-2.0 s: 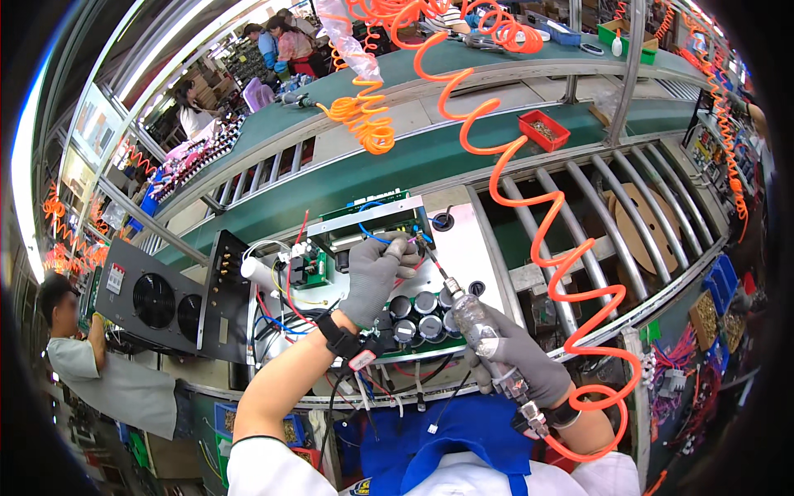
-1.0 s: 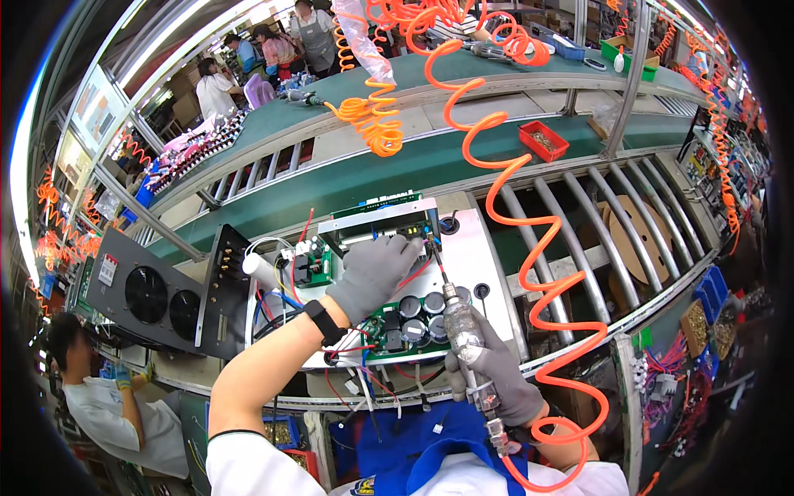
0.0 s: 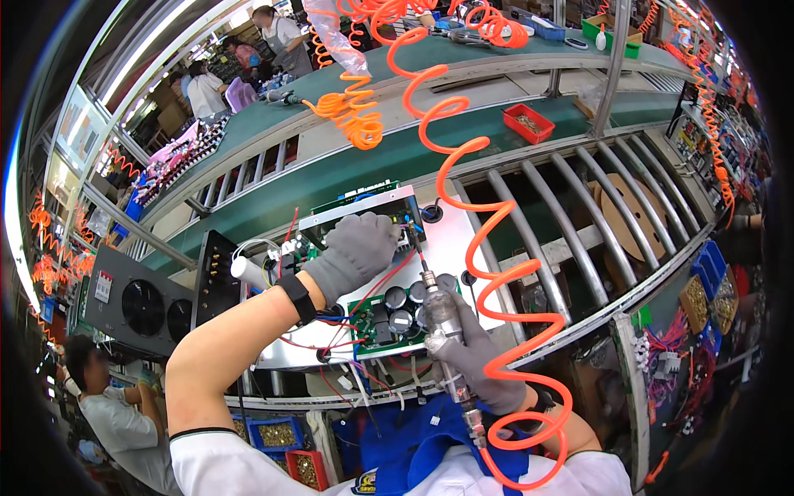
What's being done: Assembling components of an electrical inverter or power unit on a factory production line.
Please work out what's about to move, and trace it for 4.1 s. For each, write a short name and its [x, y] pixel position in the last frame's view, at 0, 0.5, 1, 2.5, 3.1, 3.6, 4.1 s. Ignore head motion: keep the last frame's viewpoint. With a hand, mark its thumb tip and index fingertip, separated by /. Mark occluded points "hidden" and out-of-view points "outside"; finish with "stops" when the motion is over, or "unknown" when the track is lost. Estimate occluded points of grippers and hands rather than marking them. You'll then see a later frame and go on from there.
pneumatic screwdriver: [447, 330] [440, 332] [440, 333] [626, 337] [608, 325] [605, 336] hidden
open inverter chassis with circuit boards: [354, 285] [354, 285] [354, 285] [351, 286] [348, 293] [361, 287] [391, 277]
left hand: [393, 240]/[389, 230] [371, 240]/[381, 224] [371, 220]/[360, 181] [218, 283]/[203, 277] [199, 323]/[195, 331] [219, 328]/[209, 331] [262, 315]/[242, 301]
right hand: [435, 342]/[444, 290] [427, 346]/[438, 293] [427, 345]/[443, 291] [620, 335]/[611, 337] [607, 316]/[606, 318] [597, 346]/[592, 347] [417, 325]/[419, 267]

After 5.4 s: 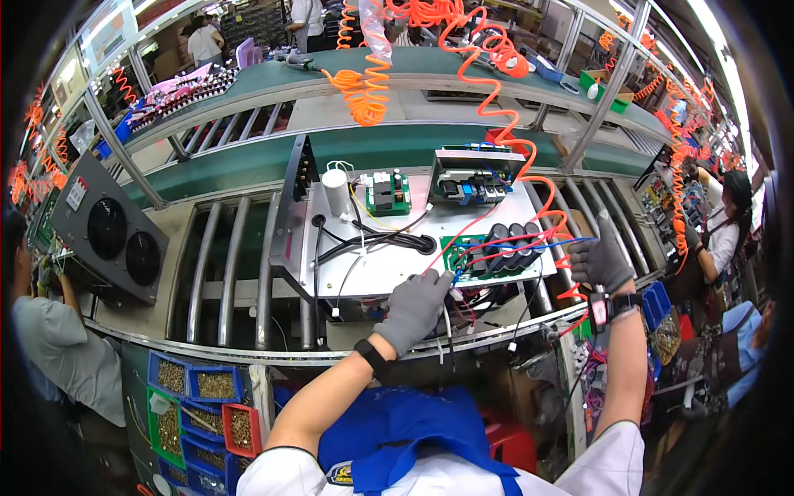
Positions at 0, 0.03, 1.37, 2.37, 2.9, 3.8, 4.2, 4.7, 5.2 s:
long red lead wire: [521, 238] [521, 238] [500, 247] [500, 247] [500, 247] [500, 247] [502, 329] [422, 325] [405, 325]
long blue lead wire: [527, 248] [528, 247] [488, 295] [428, 247] [428, 265] [548, 268] [515, 353] [415, 306] [404, 305]
left hand: [439, 305]/[447, 278] [440, 304]/[446, 281] [352, 239]/[381, 249] [399, 334]/[375, 306] [407, 338]/[406, 335] [446, 244]/[474, 268] [463, 280]/[472, 288] [439, 374]/[430, 377] [438, 347]/[441, 362]
right hand: [594, 214]/[572, 246] [595, 218]/[570, 254] [420, 348]/[425, 365] [410, 274]/[424, 285] [439, 293]/[437, 278] [512, 337]/[533, 318] [604, 372]/[607, 367] [598, 373]/[608, 363] [629, 389]/[637, 390]

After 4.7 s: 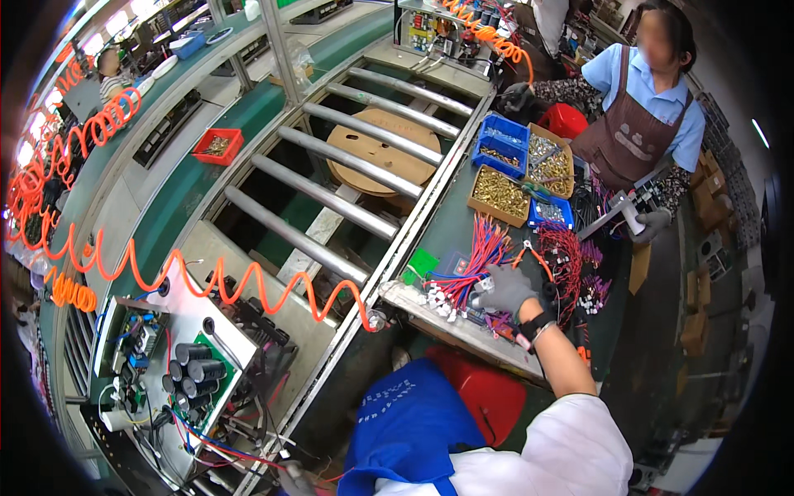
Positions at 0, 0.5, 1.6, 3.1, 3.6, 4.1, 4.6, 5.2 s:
thin wire harness with white connector: hidden [549, 269] [601, 233] [303, 481] [297, 484] [297, 477] [285, 473] [343, 478]
long red lead wire: [236, 453] [247, 435] [261, 426] [217, 444] [217, 444] [208, 433] [215, 447] outside
long blue lead wire: [217, 446] [221, 437] [235, 452] stops
left hand: [290, 468]/[295, 464] [290, 421]/[309, 423] [330, 415]/[359, 415] outside/[296, 488] [299, 489]/[299, 480] [233, 427]/[237, 425] [230, 442]/[242, 433] [250, 488]/[236, 481]
right hand: [481, 299]/[489, 271] [540, 277]/[556, 265] [604, 231]/[601, 223] [317, 489]/[304, 462] [308, 480]/[300, 476] [305, 475]/[299, 472] [292, 468]/[281, 464] [349, 478]/[342, 473]

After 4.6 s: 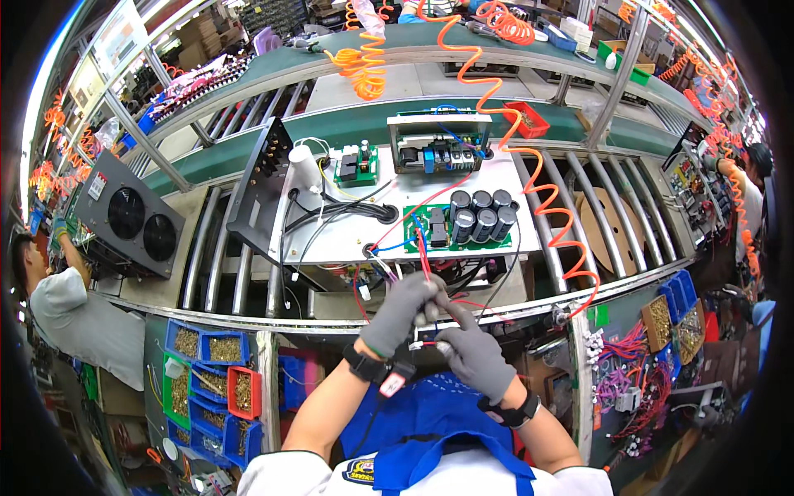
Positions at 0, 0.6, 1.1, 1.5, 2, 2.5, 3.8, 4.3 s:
thin wire harness with white connector: [432, 345] [455, 392] [455, 384] [471, 343] [467, 359] [454, 375] [463, 366] [464, 372]
long red lead wire: [427, 270] [398, 350] [375, 320] [386, 323] [382, 320] [360, 313] [366, 319] [378, 319]
left hand: [432, 281]/[440, 287] [392, 327]/[385, 310] [448, 367]/[459, 362] [457, 355]/[461, 363] [456, 360]/[459, 374] [442, 384]/[443, 378] [459, 365]/[465, 373] [456, 373]/[461, 381]
right hand: [446, 346]/[442, 335] [462, 395]/[459, 387] [481, 380]/[482, 374] [458, 388]/[461, 381] [480, 370]/[472, 356] [467, 380]/[463, 381] [482, 366]/[475, 353] [466, 362]/[465, 354]

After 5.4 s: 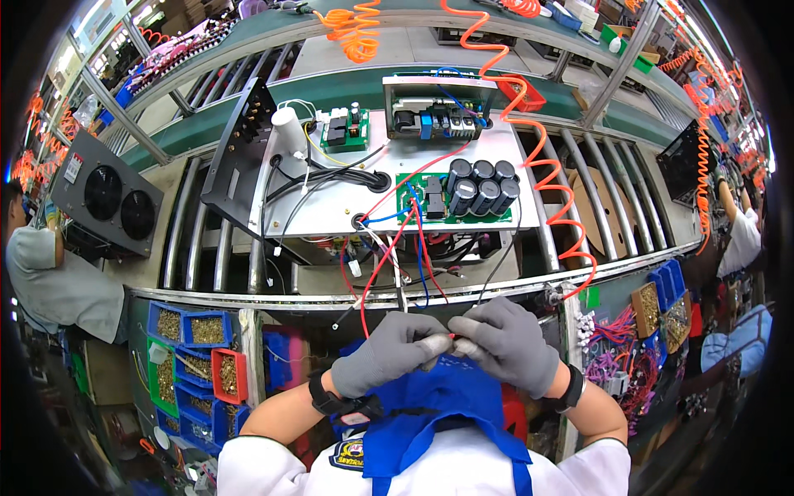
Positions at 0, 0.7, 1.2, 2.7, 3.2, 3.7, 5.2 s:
thin wire harness with white connector: [450, 339] [446, 341] [359, 367] [420, 271] [433, 359] [471, 405] [359, 382]
long red lead wire: [365, 295] [360, 294] [379, 267] [398, 234] [344, 258] [350, 272] [335, 281]
long blue lead wire: [422, 267] [422, 267] [422, 267] [416, 231] [438, 276] [418, 273] [379, 272]
left hand: [445, 344]/[447, 354] [447, 341]/[445, 355] [367, 284]/[383, 304] [414, 235]/[417, 249] [406, 265]/[405, 262] [467, 349]/[466, 343] [429, 338]/[424, 353]
right hand: [463, 346]/[459, 324] [455, 339]/[448, 330] [386, 366]/[376, 342] [412, 264]/[410, 258] [450, 317]/[453, 311] [492, 369]/[494, 357] [461, 358]/[457, 347]

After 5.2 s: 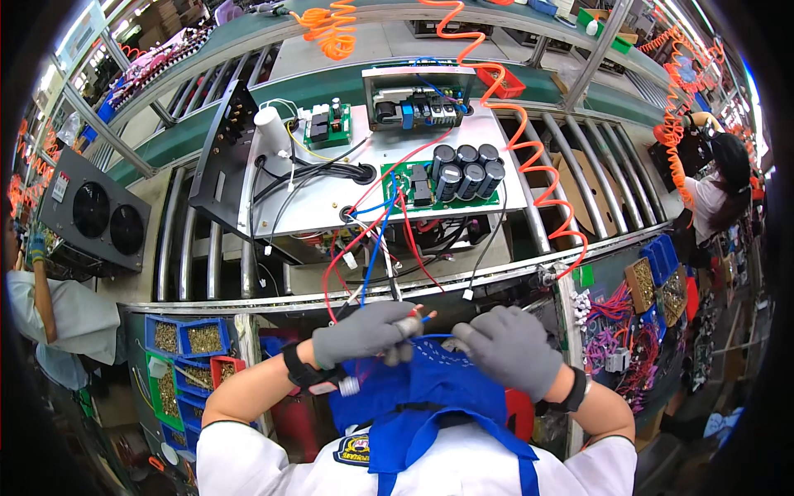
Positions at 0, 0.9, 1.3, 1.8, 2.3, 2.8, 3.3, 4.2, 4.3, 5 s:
thin wire harness with white connector: [360, 376] [432, 343] [375, 371] [374, 374] [379, 376] [375, 373] [375, 368] [433, 345] [436, 338] [500, 395]
long red lead wire: [328, 275] [333, 280] [344, 277] [341, 273] [342, 271] [346, 266] [346, 263] [359, 243] [362, 242] [355, 271]
long blue lead wire: [371, 263] [379, 268] [386, 261] [381, 255] [383, 253] [385, 248] [386, 246] [380, 227] [381, 228] [400, 268]
left hand: [426, 324]/[422, 340] [438, 347]/[441, 347] [433, 345]/[440, 341] [432, 336]/[433, 330] [433, 325]/[432, 325] [423, 313]/[423, 320] [431, 306]/[428, 318] [381, 252]/[398, 269] [390, 256]/[404, 272] [477, 346]/[473, 341]
right hand: [460, 343]/[455, 332] [469, 335]/[466, 323] [458, 331]/[455, 326] [451, 341]/[451, 313] [453, 317]/[446, 296] [451, 321]/[447, 301] [457, 299]/[449, 295] [424, 315]/[426, 285] [423, 303]/[428, 273] [506, 365]/[508, 357]

